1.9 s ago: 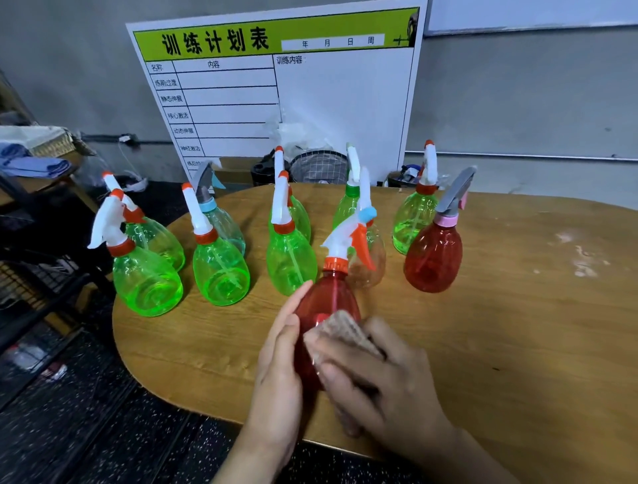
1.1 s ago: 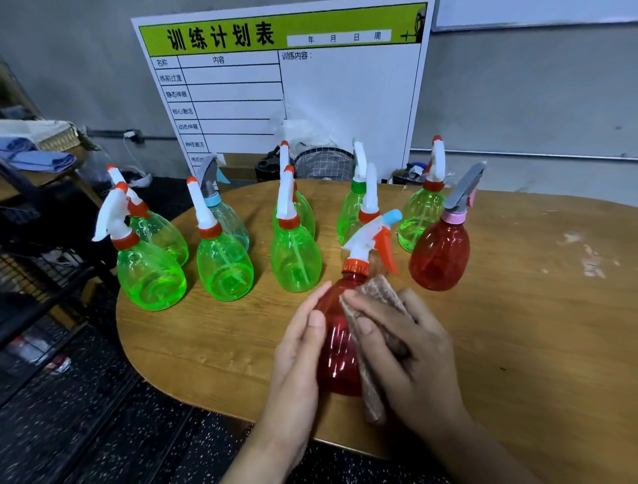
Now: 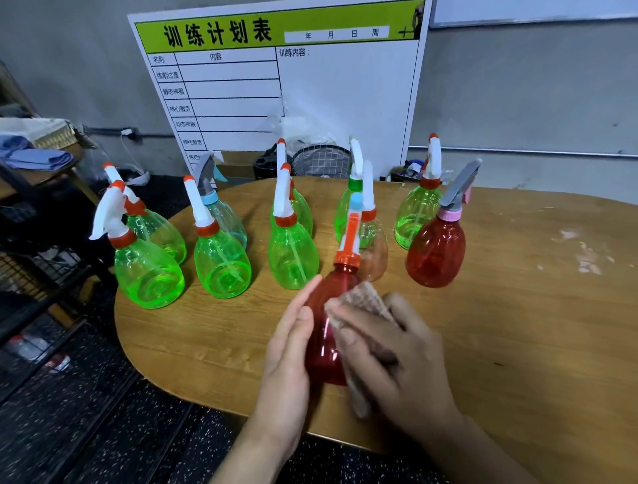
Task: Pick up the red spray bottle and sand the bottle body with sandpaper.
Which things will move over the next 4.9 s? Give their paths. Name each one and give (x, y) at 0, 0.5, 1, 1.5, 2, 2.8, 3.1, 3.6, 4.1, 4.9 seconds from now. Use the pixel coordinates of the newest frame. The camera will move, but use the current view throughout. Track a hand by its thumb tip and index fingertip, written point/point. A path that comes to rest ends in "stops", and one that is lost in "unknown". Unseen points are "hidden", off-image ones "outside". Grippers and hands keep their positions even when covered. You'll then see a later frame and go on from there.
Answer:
red spray bottle with white head and blue nozzle: (329, 309) (321, 302) (333, 314) (353, 325) (327, 303) (345, 321) (333, 309) (339, 304) (343, 324) (342, 315)
folded brown sandpaper: (361, 319) (330, 343) (367, 329) (389, 322) (339, 332) (379, 322) (327, 349) (334, 339) (381, 322) (386, 313)
left hand: (318, 305)/(330, 279) (299, 309)/(316, 276) (317, 310)/(330, 282) (330, 315)/(345, 289) (302, 307)/(319, 279) (338, 319)/(343, 283) (288, 305)/(321, 283) (295, 300)/(330, 290) (309, 305)/(337, 292) (364, 335)/(338, 288)
right hand: (350, 330)/(336, 300) (313, 364)/(298, 342) (357, 315)/(347, 287) (384, 297)/(372, 272) (324, 353)/(312, 326) (372, 303)/(358, 277) (316, 368)/(299, 352) (323, 356)/(307, 338) (377, 302)/(366, 274) (384, 291)/(376, 266)

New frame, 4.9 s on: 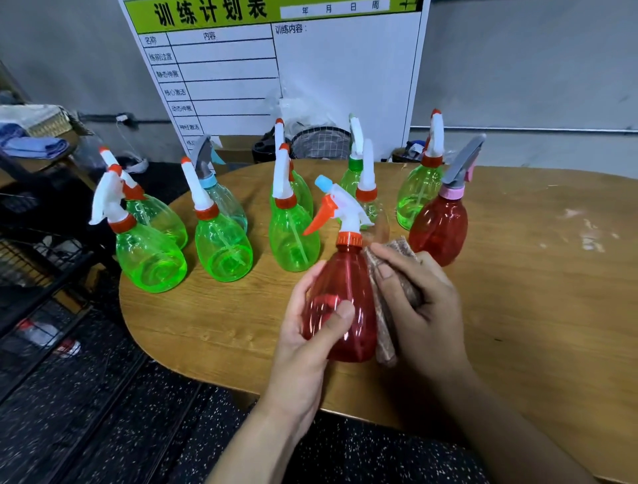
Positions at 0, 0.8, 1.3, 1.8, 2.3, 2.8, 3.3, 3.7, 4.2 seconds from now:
red spray bottle with white head and blue nozzle: (343, 294) (369, 316) (367, 317) (387, 299) (552, 348) hidden hidden hidden hidden
folded brown sandpaper: (387, 291) (416, 272) (411, 287) (443, 250) outside hidden hidden hidden hidden
left hand: (365, 313)/(339, 268) (389, 349)/(361, 281) (393, 352)/(359, 280) (417, 330)/(379, 252) outside/(487, 224) unknown
right hand: (385, 270)/(377, 246) (407, 247)/(406, 223) (392, 270)/(385, 247) (414, 227)/(409, 198) outside unknown

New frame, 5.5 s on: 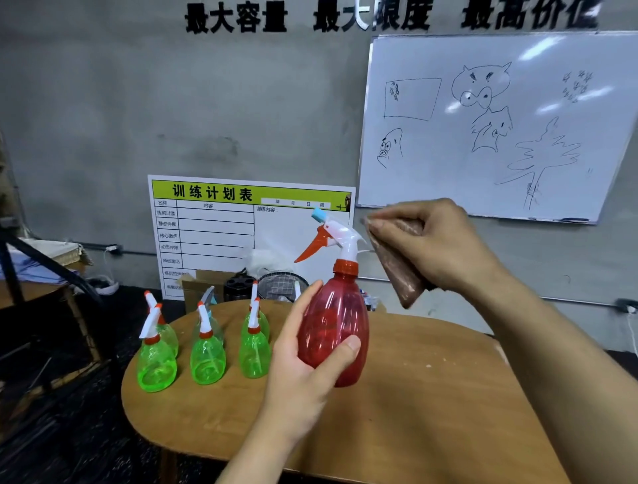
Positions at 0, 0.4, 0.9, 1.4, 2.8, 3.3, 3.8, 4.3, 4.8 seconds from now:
red spray bottle with white head and blue nozzle: (335, 319) (339, 319) (320, 298) (315, 274) (325, 278) (330, 284) (330, 280) (323, 276) (325, 289)
folded brown sandpaper: (399, 261) (372, 242) (376, 299) (360, 298) (362, 243) (371, 223) (366, 220) (396, 237) (383, 240)
left hand: (360, 345)/(326, 287) (366, 346)/(332, 285) (333, 318)/(298, 263) (325, 282)/(303, 258) (348, 292)/(312, 241) (354, 297)/(319, 247) (349, 295)/(320, 244) (338, 289)/(312, 243) (343, 293)/(316, 257)
right hand: (371, 222)/(369, 222) (350, 209)/(345, 194) (365, 258)/(358, 245) (357, 263)/(353, 245) (338, 228)/(336, 207) (352, 201)/(353, 184) (343, 211)/(343, 191) (381, 214)/(382, 198) (369, 213)/(368, 202)

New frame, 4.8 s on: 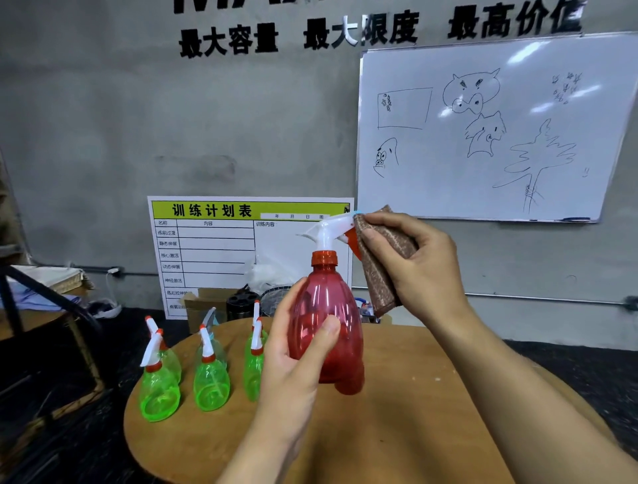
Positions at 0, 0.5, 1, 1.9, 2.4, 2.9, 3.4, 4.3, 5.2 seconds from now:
red spray bottle with white head and blue nozzle: (325, 314) (323, 303) (329, 314) (333, 336) (305, 371) (300, 387) (301, 397) (300, 414) (304, 399)
folded brown sandpaper: (382, 259) (376, 326) (395, 353) (392, 350) (352, 378) (331, 398) (340, 411) (329, 428) (329, 415)
left hand: (344, 319)/(315, 280) (356, 330)/(306, 274) (363, 362)/(324, 288) (362, 381)/(327, 311) (330, 413)/(303, 348) (318, 420)/(290, 360) (317, 426)/(292, 369) (308, 446)/(290, 387) (291, 433)/(270, 379)
right hand: (366, 232)/(364, 222) (363, 280)/(356, 273) (377, 314)/(375, 298) (369, 336)/(364, 312) (333, 379)/(328, 358) (317, 406)/(312, 388) (328, 387)/(324, 373) (323, 411)/(318, 398) (315, 419)/(319, 379)

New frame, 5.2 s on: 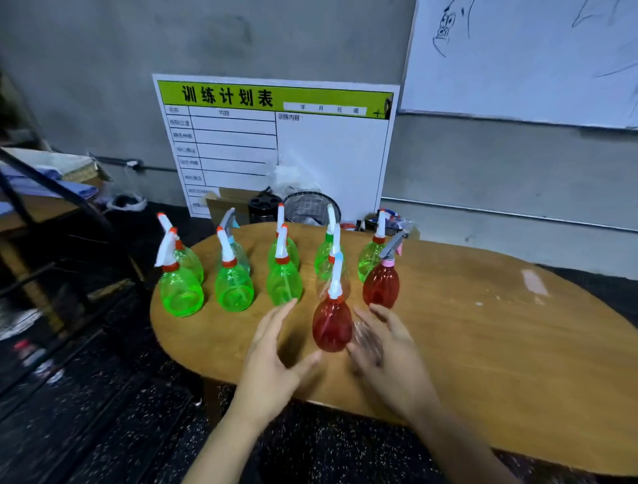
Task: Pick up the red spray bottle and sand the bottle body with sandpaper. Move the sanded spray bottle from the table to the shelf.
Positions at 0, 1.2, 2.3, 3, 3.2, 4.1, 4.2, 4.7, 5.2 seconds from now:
folded brown sandpaper: (365, 339) (374, 216) hidden hidden hidden hidden hidden hidden hidden
green spray bottle with white head: (180, 290) (180, 290) (180, 290) (182, 289) (181, 290) (76, 270) (55, 268) outside outside
green spray bottle with white head: (232, 286) (232, 286) (232, 286) (230, 288) (232, 294) (152, 253) (126, 244) (37, 241) (20, 264)
left hand: (322, 354)/(299, 297) (258, 242)/(247, 199) (143, 242)/(131, 232) (171, 247)/(175, 255) (172, 251)/(173, 258) (46, 218)/(46, 221) (17, 211)/(20, 214) outside outside
right hand: (349, 343)/(356, 301) (286, 222)/(287, 187) (211, 210)/(218, 193) (220, 252)/(224, 256) (222, 253)/(230, 261) (124, 194)/(137, 205) (90, 175)/(109, 194) outside/(4, 186) outside

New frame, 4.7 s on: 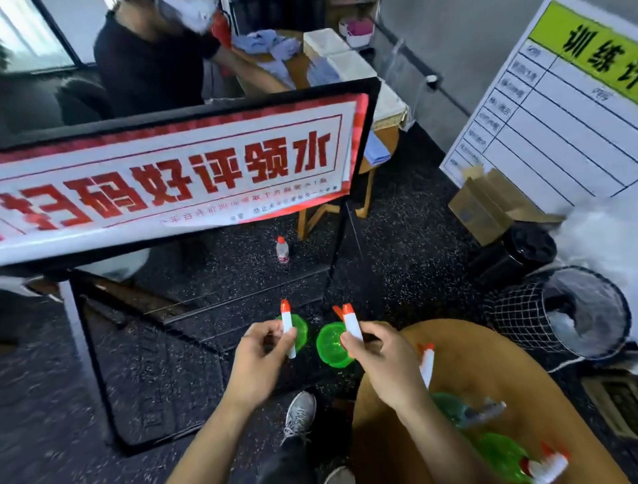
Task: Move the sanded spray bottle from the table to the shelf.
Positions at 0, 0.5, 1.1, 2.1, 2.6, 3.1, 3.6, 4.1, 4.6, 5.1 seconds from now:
green spray bottle with white head: (293, 331) (284, 296) (298, 288) stops
green spray bottle with white head: (337, 342) (315, 293) (322, 281) stops
green spray bottle with white head: (424, 374) (424, 374) (424, 374) (424, 374) (424, 374) (424, 374) (414, 370) (403, 381) (382, 379) (309, 346)
teal spray bottle with gray head: (454, 409) (454, 409) (454, 409) (454, 409) (454, 409) (454, 409) (452, 408) (448, 408) (438, 402) (345, 366)
left hand: (292, 332)/(290, 332) (284, 286)/(283, 297) (296, 272)/(295, 284) (292, 297)/(289, 292) (371, 350)/(372, 345) (427, 368)/(420, 356) (436, 369)/(445, 368) (429, 377)/(426, 372) (399, 373)/(403, 375) (310, 332)/(311, 332)
right hand: (344, 335)/(347, 329) (313, 279)/(320, 278) (319, 261)/(323, 262) (317, 291)/(336, 275) (393, 371)/(408, 349) (480, 423)/(499, 419) (470, 416)/(474, 417) (461, 413)/(461, 417) (455, 402)/(461, 402) (355, 349)/(362, 356)

